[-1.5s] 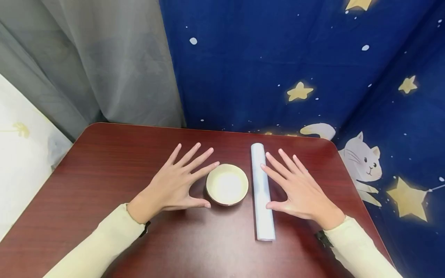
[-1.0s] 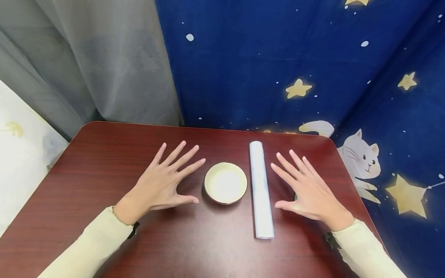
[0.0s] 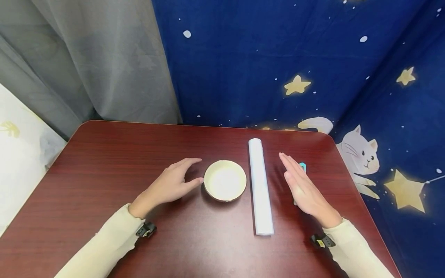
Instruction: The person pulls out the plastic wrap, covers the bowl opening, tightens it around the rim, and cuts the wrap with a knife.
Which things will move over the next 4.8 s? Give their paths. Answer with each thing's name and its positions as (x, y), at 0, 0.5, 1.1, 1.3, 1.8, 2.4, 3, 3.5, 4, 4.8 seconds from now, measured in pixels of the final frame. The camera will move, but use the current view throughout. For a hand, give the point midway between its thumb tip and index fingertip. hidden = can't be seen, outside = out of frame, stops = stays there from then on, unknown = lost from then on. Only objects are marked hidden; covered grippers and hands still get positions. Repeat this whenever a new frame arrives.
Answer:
cream ceramic bowl: (225, 181) (225, 181) (226, 181) (225, 182) (225, 182) (225, 187) (226, 190) (228, 193) (232, 196) (235, 196)
roll of plastic wrap: (260, 187) (260, 187) (260, 187) (260, 187) (259, 182) (256, 173) (252, 165) (247, 160) (243, 158) (233, 157)
left hand: (197, 170) (205, 171) (209, 172) (208, 172) (207, 173) (206, 176) (207, 180) (209, 182) (213, 184) (216, 184)
right hand: (278, 165) (263, 174) (256, 184) (256, 183) (255, 179) (252, 171) (250, 166) (247, 161) (245, 159) (236, 157)

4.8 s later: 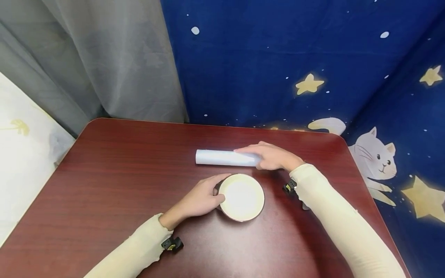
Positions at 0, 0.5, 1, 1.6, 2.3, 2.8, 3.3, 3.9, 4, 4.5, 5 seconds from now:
roll of plastic wrap: (240, 158) (237, 158) (236, 158) (237, 159) (239, 162) (239, 163) (238, 165) stops
left hand: (222, 185) (224, 185) (214, 162) (209, 150) (208, 156) (203, 158) (204, 157) (207, 155) (209, 156) (208, 158) (206, 160)
right hand: (243, 158) (240, 158) (240, 158) (242, 156) (264, 162) (268, 163) (269, 165) stops

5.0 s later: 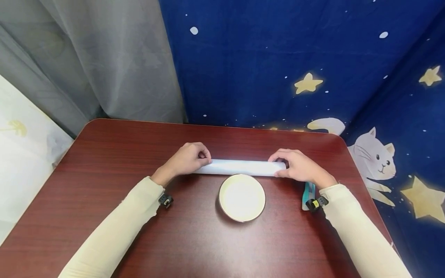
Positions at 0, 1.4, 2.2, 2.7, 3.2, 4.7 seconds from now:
left hand: (205, 160) (202, 160) (201, 158) (201, 161) (203, 161) (196, 168)

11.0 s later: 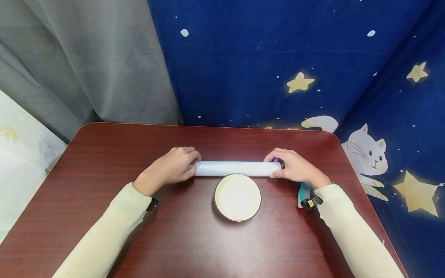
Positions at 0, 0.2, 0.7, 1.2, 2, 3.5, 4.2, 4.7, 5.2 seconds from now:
left hand: (191, 164) (193, 166) (193, 165) (193, 165) (197, 165) (202, 168) (204, 173) (203, 171) (203, 169)
right hand: (264, 170) (264, 170) (264, 170) (264, 169) (262, 169) (251, 167) (240, 167) stops

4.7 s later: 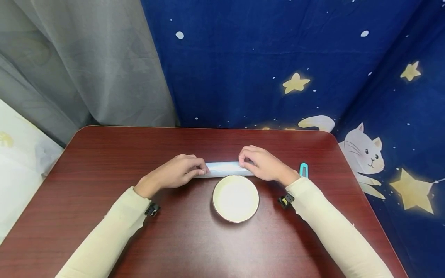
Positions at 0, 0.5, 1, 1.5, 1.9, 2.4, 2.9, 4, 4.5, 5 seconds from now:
left hand: (201, 173) (200, 171) (200, 170) (198, 167) (197, 164) (197, 162) (196, 158) (196, 156) stops
right hand: (237, 165) (239, 167) (248, 167) (249, 164) (250, 163) (252, 162) (254, 159) (256, 156) (258, 155) (259, 153)

